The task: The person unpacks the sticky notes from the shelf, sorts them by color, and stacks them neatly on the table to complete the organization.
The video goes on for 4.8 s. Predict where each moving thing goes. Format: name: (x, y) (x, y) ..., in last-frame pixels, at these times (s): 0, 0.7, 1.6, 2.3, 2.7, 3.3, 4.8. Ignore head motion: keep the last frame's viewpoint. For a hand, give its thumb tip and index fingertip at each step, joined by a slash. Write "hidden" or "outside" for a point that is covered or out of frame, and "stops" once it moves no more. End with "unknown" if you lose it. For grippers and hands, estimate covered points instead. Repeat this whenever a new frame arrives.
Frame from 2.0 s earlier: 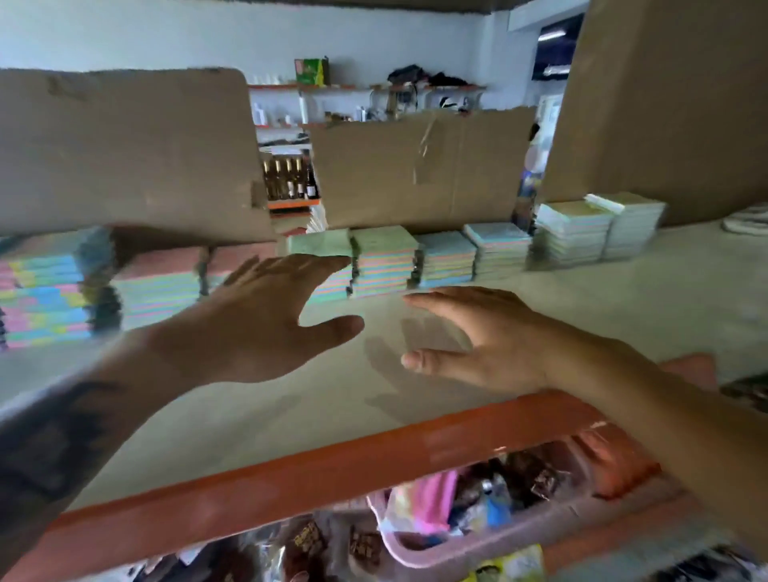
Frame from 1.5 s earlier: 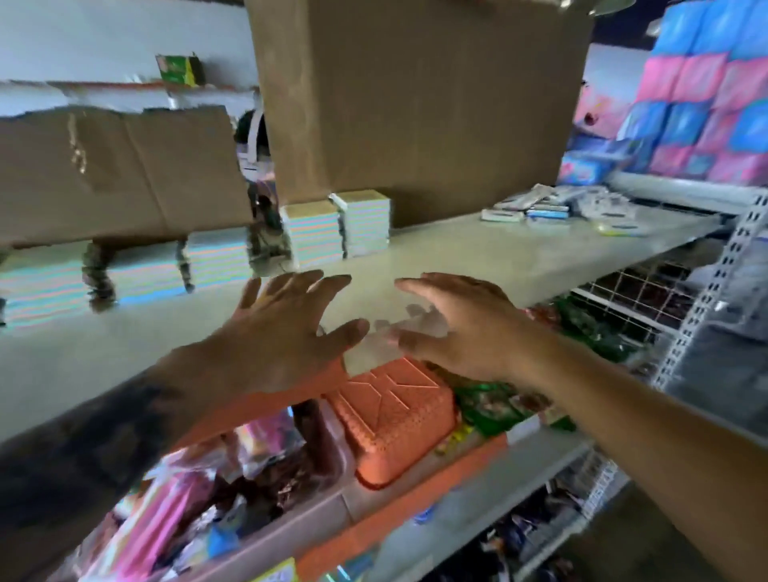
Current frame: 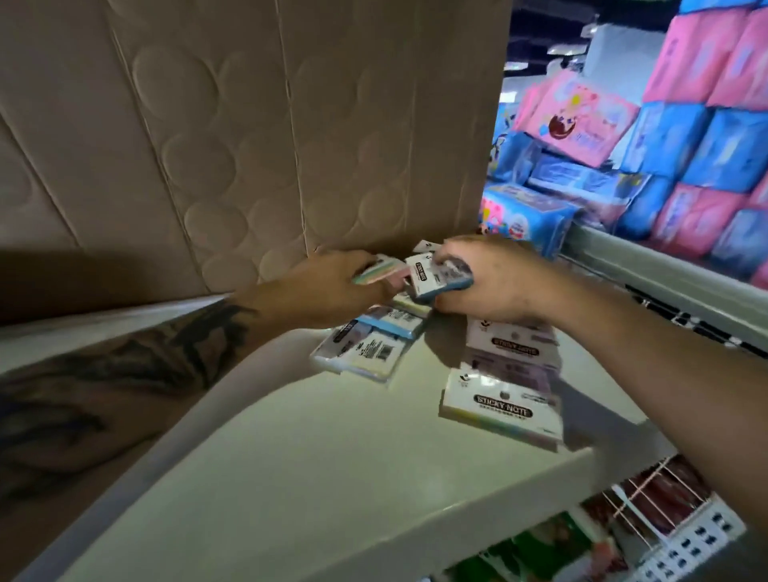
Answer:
multicolor striped sticky note pack: (437, 274) (452, 273) outside outside outside hidden hidden
plain pink sticky note pack: (379, 271) (395, 280) hidden hidden hidden hidden hidden
left hand: (406, 276)/(392, 268) (397, 296)/(380, 269) outside unknown
right hand: (421, 304)/(431, 274) (448, 304)/(443, 260) outside outside unknown

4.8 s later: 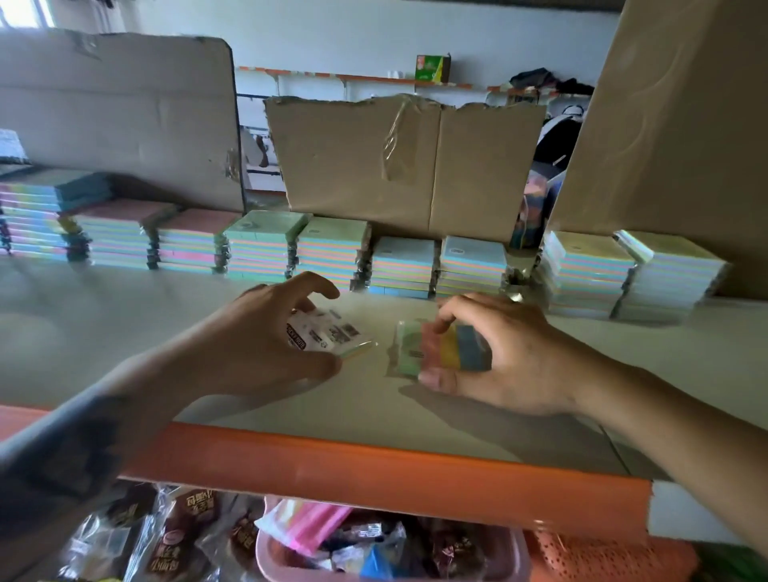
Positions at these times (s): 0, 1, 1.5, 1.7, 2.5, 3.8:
multicolor striped sticky note pack: (439, 349) (413, 344) stops
plain pink sticky note pack: (324, 332) (353, 285) (354, 321) (357, 323) (221, 214) (204, 214)
left hand: (340, 369)/(345, 297) (337, 291)/(336, 297) (343, 363)/(343, 262) (342, 376)/(355, 277) (129, 335)/(165, 269) (288, 340)/(311, 281)
right hand: (421, 380)/(434, 337) (369, 330)/(405, 270) (350, 373)/(375, 297) (355, 374)/(384, 300) (202, 239)/(223, 197) (317, 276)/(318, 255)

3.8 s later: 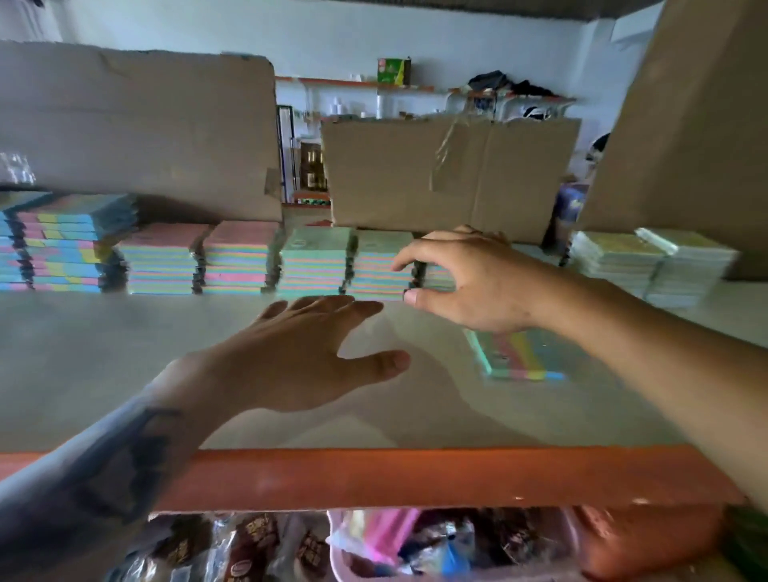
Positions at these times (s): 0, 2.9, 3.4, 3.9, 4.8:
multicolor striped sticky note pack: (516, 354) hidden hidden outside hidden
right hand: (402, 292)/(389, 270) outside/(29, 311) outside/(26, 315) outside/(90, 290) outside

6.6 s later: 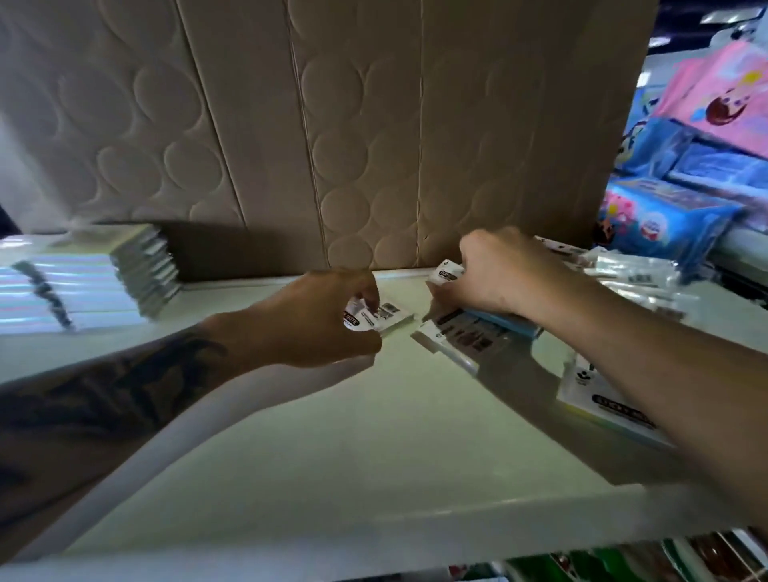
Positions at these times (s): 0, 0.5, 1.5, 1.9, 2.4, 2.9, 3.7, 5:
pink segmented sticky note pack: (450, 276) (280, 298) outside outside outside outside outside outside
green sticky note pack: (377, 316) (176, 339) outside outside outside outside outside outside
left hand: (383, 339)/(382, 304) (187, 365)/(195, 319) outside outside outside outside outside outside
right hand: (427, 290)/(468, 280) (260, 325)/(267, 283) outside outside outside outside outside outside

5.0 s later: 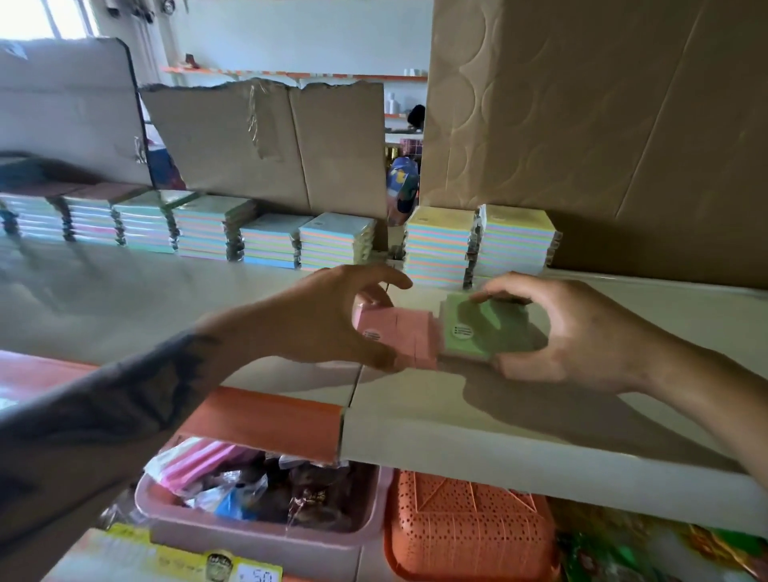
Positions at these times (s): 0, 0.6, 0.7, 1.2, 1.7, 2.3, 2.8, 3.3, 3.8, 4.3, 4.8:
pink segmented sticky note pack: (396, 335) (130, 282) (102, 276) (47, 279) (43, 279) (45, 278) (21, 250) outside (98, 183) stops
green sticky note pack: (485, 328) (248, 286) (204, 281) (140, 259) (218, 199) (206, 198) (214, 198) stops
left hand: (396, 367)/(412, 288) (125, 307)/(163, 248) (95, 299)/(135, 244) (20, 299)/(89, 260) outside/(86, 261) (13, 298)/(76, 259) outside/(40, 222) outside outside outside (36, 307)/(161, 282)
right hand: (493, 372)/(467, 307) (233, 321)/(248, 269) (186, 313)/(207, 263) (116, 287)/(141, 246) (200, 218)/(212, 194) (181, 210)/(200, 199) (8, 287)/(36, 245) outside (104, 199)/(90, 179) (95, 205)/(98, 169) (174, 360)/(216, 282)

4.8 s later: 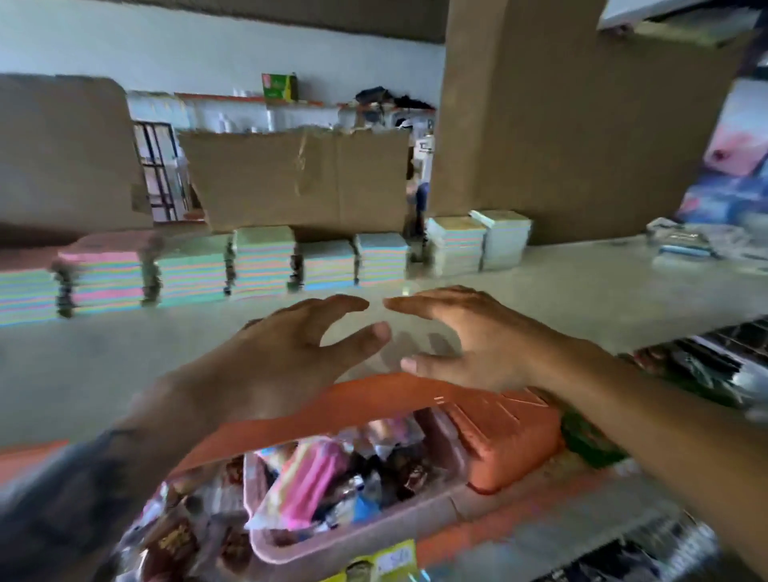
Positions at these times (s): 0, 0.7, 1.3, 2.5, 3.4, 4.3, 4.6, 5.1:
blue sticky note pack: hidden (759, 254) (697, 258) (484, 305) (371, 294) (367, 299) (386, 312) (389, 227)
yellow sticky note pack: hidden outside (763, 259) (513, 297) (416, 303) stops
left hand: (389, 324)/(377, 302) (759, 274)/(688, 271) (726, 262)/(684, 236) (479, 332)/(445, 293) (366, 285)/(347, 310) (346, 274)/(345, 291) (371, 278)/(365, 296) (376, 318)/(348, 296)
right hand: (403, 358)/(388, 297) outside/(755, 291) (734, 265)/(760, 262) (495, 314)/(497, 295) (372, 297)/(369, 289) (392, 329)/(379, 288) (397, 332)/(383, 292) (389, 248)/(390, 224)

